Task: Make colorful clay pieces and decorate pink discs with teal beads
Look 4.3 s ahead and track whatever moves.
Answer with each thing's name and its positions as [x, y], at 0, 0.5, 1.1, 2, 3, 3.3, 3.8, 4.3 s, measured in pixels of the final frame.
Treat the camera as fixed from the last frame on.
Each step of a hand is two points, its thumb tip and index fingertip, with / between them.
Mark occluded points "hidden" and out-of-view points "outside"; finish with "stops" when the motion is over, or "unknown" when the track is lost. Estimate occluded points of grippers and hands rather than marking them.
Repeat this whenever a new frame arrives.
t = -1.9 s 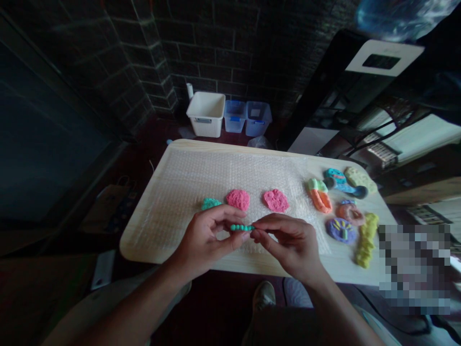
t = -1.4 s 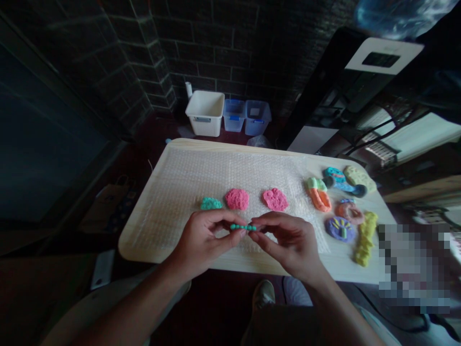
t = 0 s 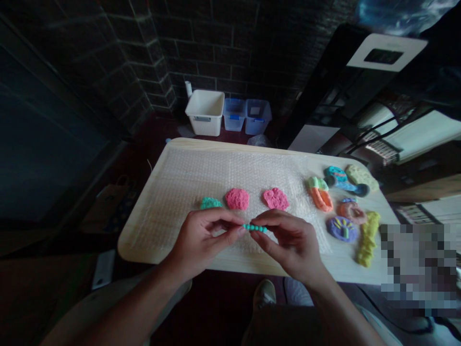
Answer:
teal clay bead strand: [254, 228] [258, 229] [250, 223] hidden [254, 217] stops
teal clay lump: [210, 204] [210, 204] [211, 205] [239, 221] [238, 241] [235, 238] [234, 223] [232, 221]
left hand: [246, 229]/[246, 225] [249, 231]/[251, 226] [211, 204]/[214, 189] [243, 226]/[248, 209] [243, 233]/[243, 227] [242, 224]/[242, 228] [241, 217]/[239, 223] [243, 220]/[238, 225]
right hand: [254, 235]/[251, 228] [253, 235]/[250, 230] [253, 226]/[249, 224] [251, 228]/[244, 218] [250, 251]/[239, 239] [246, 238]/[239, 233] [245, 227]/[237, 222] [242, 230]/[240, 234]

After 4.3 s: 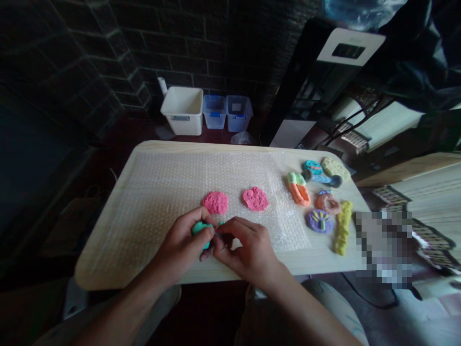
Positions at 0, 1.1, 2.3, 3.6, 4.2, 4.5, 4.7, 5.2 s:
teal clay bead strand: [220, 222] [220, 222] [220, 222] [220, 206] [191, 193] stops
teal clay lump: [202, 233] [176, 208] [185, 205] [177, 203] stops
left hand: [217, 229]/[211, 234] [191, 203]/[190, 206] [192, 213]/[192, 195] [223, 213]/[223, 207] [206, 201]/[207, 204] [205, 201]/[206, 207] stops
right hand: [215, 240]/[214, 244] [239, 208]/[233, 211] [247, 204]/[248, 207] [253, 200]/[251, 195] [238, 229]/[236, 218] [244, 226]/[242, 229] [236, 223]/[235, 221] [226, 230]/[233, 225]

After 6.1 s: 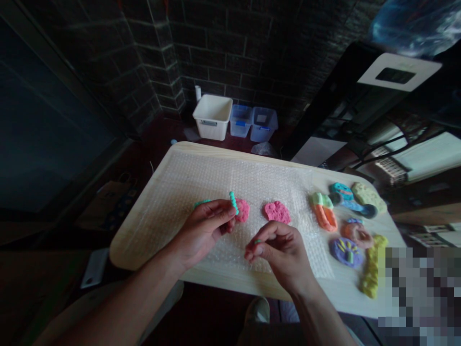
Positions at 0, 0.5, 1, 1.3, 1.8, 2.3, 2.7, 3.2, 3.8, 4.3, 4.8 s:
small teal clay bead: [258, 241] [258, 238] [259, 227] [262, 238] [263, 239] [266, 240] [265, 237] [263, 234] [262, 231] stops
right hand: [251, 244]/[254, 241] [259, 236]/[253, 242] [264, 226]/[254, 225] [252, 246]/[261, 239] [255, 246]/[263, 242] [257, 244]/[264, 241] [265, 232]/[255, 234] [258, 232]/[256, 227] [259, 236]/[262, 230] [258, 237]/[262, 233] [261, 233]/[262, 229]

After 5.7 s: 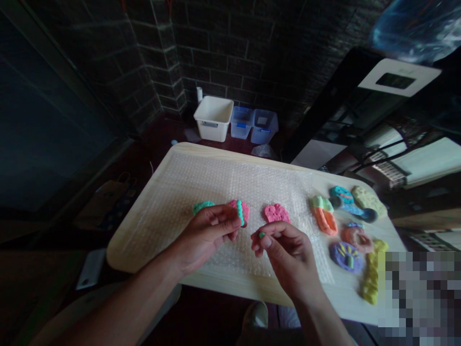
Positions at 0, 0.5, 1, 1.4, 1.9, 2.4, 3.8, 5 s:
teal clay bead strand: [241, 212] [240, 212] [241, 212] [242, 212] [241, 213] [244, 219] [248, 222] [251, 224]
small teal clay bead: [261, 235] [264, 239] [268, 226] [265, 228] [262, 231] [258, 233] [254, 234] [255, 234]
left hand: [244, 221]/[240, 222] [243, 221]/[240, 223] [244, 220]/[242, 221] [244, 219]/[242, 222] [243, 221]/[241, 220] [246, 228]/[241, 226] [250, 232]/[246, 230] [249, 230]/[248, 229]
right hand: [261, 239]/[260, 234] [260, 244]/[262, 240] [271, 228]/[262, 220] [268, 235]/[260, 235] [261, 238]/[262, 235] [256, 240]/[258, 235] [256, 242]/[256, 234] [255, 242]/[254, 238]

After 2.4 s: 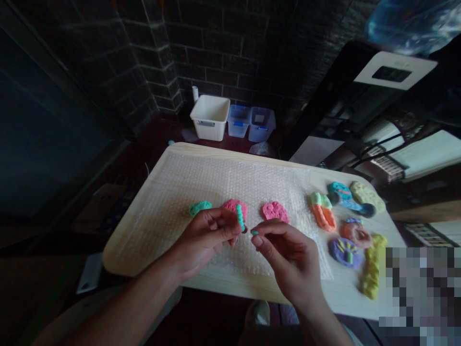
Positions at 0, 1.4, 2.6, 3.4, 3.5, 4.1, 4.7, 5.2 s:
teal clay bead strand: [241, 218] [244, 221] [247, 223] [248, 224] [248, 224] [248, 224] [254, 227] [249, 241]
left hand: [242, 228]/[238, 226] [247, 232]/[243, 230] [245, 229]/[244, 229] [247, 233]/[244, 235] [247, 234]/[244, 234] [246, 234]/[244, 234] [227, 210]/[232, 218] [206, 216]/[211, 198]
right hand: [253, 240]/[255, 234] [252, 241]/[252, 234] [252, 241]/[251, 238] [251, 244]/[250, 239] [251, 243]/[250, 239] [252, 244]/[251, 238] [254, 246]/[253, 238] [255, 251]/[247, 251]

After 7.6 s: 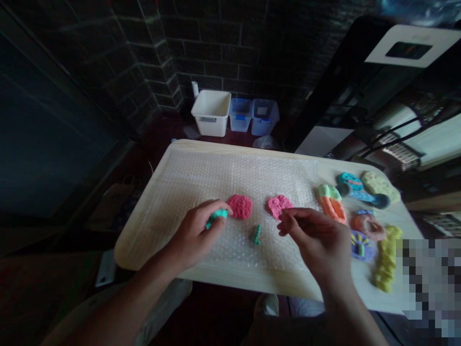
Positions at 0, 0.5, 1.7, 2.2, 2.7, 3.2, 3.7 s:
teal clay bead strand: [257, 235] [257, 235] [263, 232] [241, 206] stops
teal clay lump: [216, 217] [214, 206] [209, 201] stops
left hand: [226, 217]/[232, 218] [219, 207]/[220, 192] [261, 233]/[258, 233] [244, 210]/[245, 209] stops
right hand: [280, 219]/[279, 218] [281, 216]/[280, 221] [294, 211]/[290, 205] [272, 226]/[277, 226] [277, 226]/[279, 236] [274, 231]/[265, 230] [272, 239]/[266, 233]

